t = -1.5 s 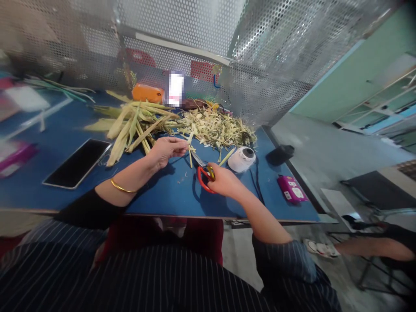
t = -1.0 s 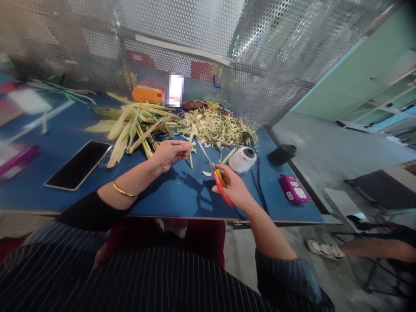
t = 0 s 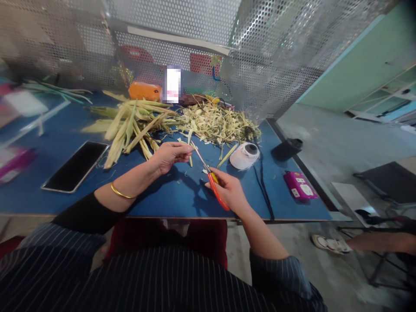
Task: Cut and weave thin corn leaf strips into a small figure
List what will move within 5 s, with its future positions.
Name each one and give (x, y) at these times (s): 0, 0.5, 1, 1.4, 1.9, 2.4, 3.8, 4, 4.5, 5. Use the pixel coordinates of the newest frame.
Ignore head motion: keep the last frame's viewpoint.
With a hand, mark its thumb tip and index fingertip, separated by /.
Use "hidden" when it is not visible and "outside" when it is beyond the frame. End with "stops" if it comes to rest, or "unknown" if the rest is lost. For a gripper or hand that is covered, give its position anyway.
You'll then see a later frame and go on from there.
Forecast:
red and yellow handled scissors: (212, 177) (211, 176) (213, 181) (213, 181) (213, 181) (213, 181) (213, 181) (213, 181) (216, 183) (237, 202)
small corn leaf strip figure: (190, 148) (191, 148) (191, 149) (191, 152) (198, 167) (195, 160) (189, 148) stops
white thread spool: (244, 155) (244, 155) (244, 155) (244, 155) (244, 155) (240, 158) (247, 158) (250, 154) (253, 156) (253, 156)
left hand: (194, 149)/(193, 150) (194, 147)/(192, 148) (195, 150)/(194, 153) (197, 152)/(195, 156) (206, 168)/(202, 173) (197, 162)/(195, 164) (188, 149)/(184, 151) stops
right hand: (206, 185)/(205, 171) (214, 179)/(219, 171) (233, 160)/(232, 164) (237, 161)/(235, 164) (200, 193)/(199, 194) (225, 160)/(244, 152) (245, 151)/(251, 144) (247, 153)/(257, 139) (227, 194)/(224, 176) (232, 208)/(228, 194)

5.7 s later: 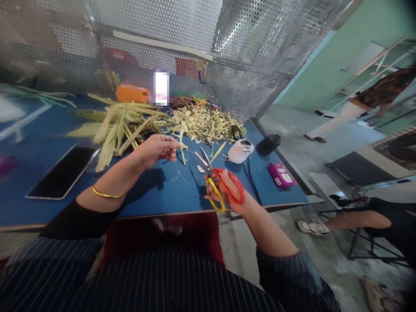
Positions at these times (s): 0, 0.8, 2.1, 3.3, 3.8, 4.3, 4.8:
small corn leaf strip figure: (181, 146) (182, 146) (184, 153) (182, 148) (180, 143) (175, 134) (179, 140)
left hand: (181, 145)/(177, 149) (180, 145)/(177, 149) (187, 152)/(185, 154) (177, 156)/(169, 160) (181, 139)/(180, 140) (174, 131)/(175, 137) (180, 139)/(181, 139)
right hand: (222, 170)/(209, 179) (218, 181)/(221, 177) (185, 151)/(186, 152) (201, 139)/(203, 141) (198, 141)/(200, 142) (193, 141)/(196, 143) (186, 139)/(188, 140)

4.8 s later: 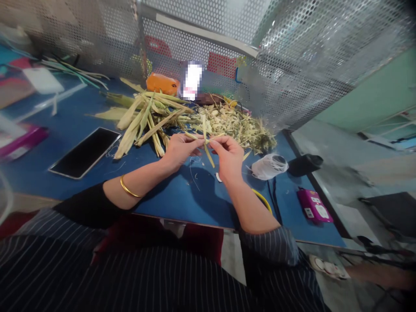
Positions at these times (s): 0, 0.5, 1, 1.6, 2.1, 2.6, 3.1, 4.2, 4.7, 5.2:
small corn leaf strip figure: (205, 141) (203, 139) (204, 144) (207, 150) (208, 151) (205, 146) (206, 154) (210, 150) (211, 153) (207, 156)
left hand: (206, 140)/(206, 140) (205, 139)/(204, 137) (204, 145)/(205, 146) (207, 150)/(207, 148) (209, 154)/(209, 151) (204, 146)/(203, 145) (205, 157)/(205, 158) (213, 149)/(207, 148) (213, 154)/(208, 153) (209, 155)/(204, 154)
right hand: (212, 142)/(214, 143) (219, 140)/(222, 142) (215, 144)/(216, 147) (208, 149)/(211, 151) (207, 149)/(211, 153) (213, 151)/(207, 147) (207, 152)/(211, 152) (212, 146)/(217, 146) (212, 148)/(216, 146) (210, 154)/(208, 153)

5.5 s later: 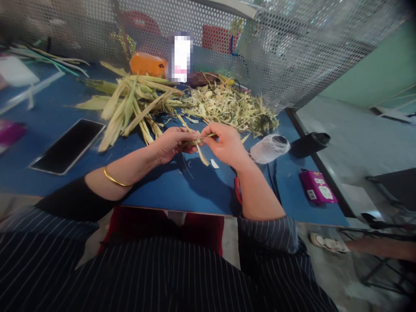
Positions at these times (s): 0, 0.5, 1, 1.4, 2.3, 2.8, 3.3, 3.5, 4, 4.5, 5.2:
left hand: (200, 138)/(200, 139) (199, 140)/(196, 144) (195, 140)/(195, 141) (196, 141)/(197, 145) (195, 142)/(192, 146) (199, 135)/(197, 134) (198, 130)/(194, 133) (198, 135)/(194, 135) (196, 139)/(196, 139) (195, 142)/(193, 144) (195, 142)/(195, 144)
right hand: (204, 139)/(202, 142) (206, 137)/(202, 141) (200, 136)/(196, 136) (203, 139)/(201, 142) (201, 139)/(198, 142) (204, 137)/(200, 140) (203, 135)/(202, 139) (201, 137)/(200, 141) (201, 138)/(198, 141) stops

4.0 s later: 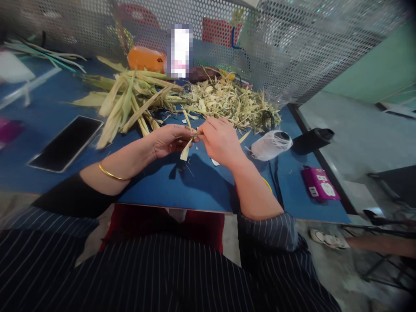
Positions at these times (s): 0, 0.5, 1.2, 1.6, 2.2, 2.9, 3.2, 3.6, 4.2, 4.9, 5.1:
small corn leaf strip figure: (192, 138) (190, 140) (190, 140) (191, 140) (186, 125) (186, 126) (190, 135) (187, 130) (187, 129) (182, 124) (179, 121)
left hand: (196, 136)/(196, 135) (195, 139)/(193, 140) (195, 139)/(195, 141) (196, 140)/(195, 143) (188, 123)/(188, 127) (188, 125)/(188, 125) (190, 135)/(194, 134) (188, 129)/(189, 128) (190, 130)/(191, 131) (184, 124)/(186, 122) (183, 119)/(184, 118)
right hand: (201, 134)/(198, 137) (198, 134)/(195, 137) (199, 138)/(196, 140) (199, 137)/(197, 140) (206, 128)/(204, 125) (199, 134)/(199, 136) (206, 126)/(208, 129) (220, 121)/(220, 123) (202, 133)/(197, 129) (217, 118)/(214, 126) (219, 118)/(217, 127)

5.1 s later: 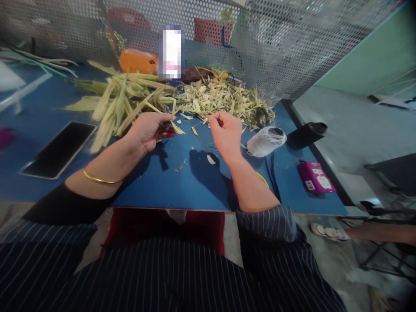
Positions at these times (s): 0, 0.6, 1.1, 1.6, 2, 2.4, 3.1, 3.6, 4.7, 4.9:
small corn leaf strip figure: (173, 122) (183, 130) (186, 144) (189, 135) (181, 125) (181, 132) (189, 135) (181, 134) (184, 139) (188, 144)
left hand: (176, 120)/(177, 119) (187, 128)/(187, 130) (194, 144)/(193, 146) (195, 135)/(195, 132) (185, 123)/(186, 125) (185, 130)/(187, 130) (196, 132)/(192, 130) (187, 135)/(187, 134) (191, 143)/(189, 143) (197, 148)/(194, 146)
right hand: (212, 117)/(211, 126) (200, 124)/(200, 132) (195, 128)/(196, 134) (194, 133)/(199, 138) (189, 134)/(193, 140) (185, 137)/(188, 146) (200, 124)/(204, 126) (188, 131)/(190, 141) (191, 125)/(194, 135) (203, 118)/(205, 123)

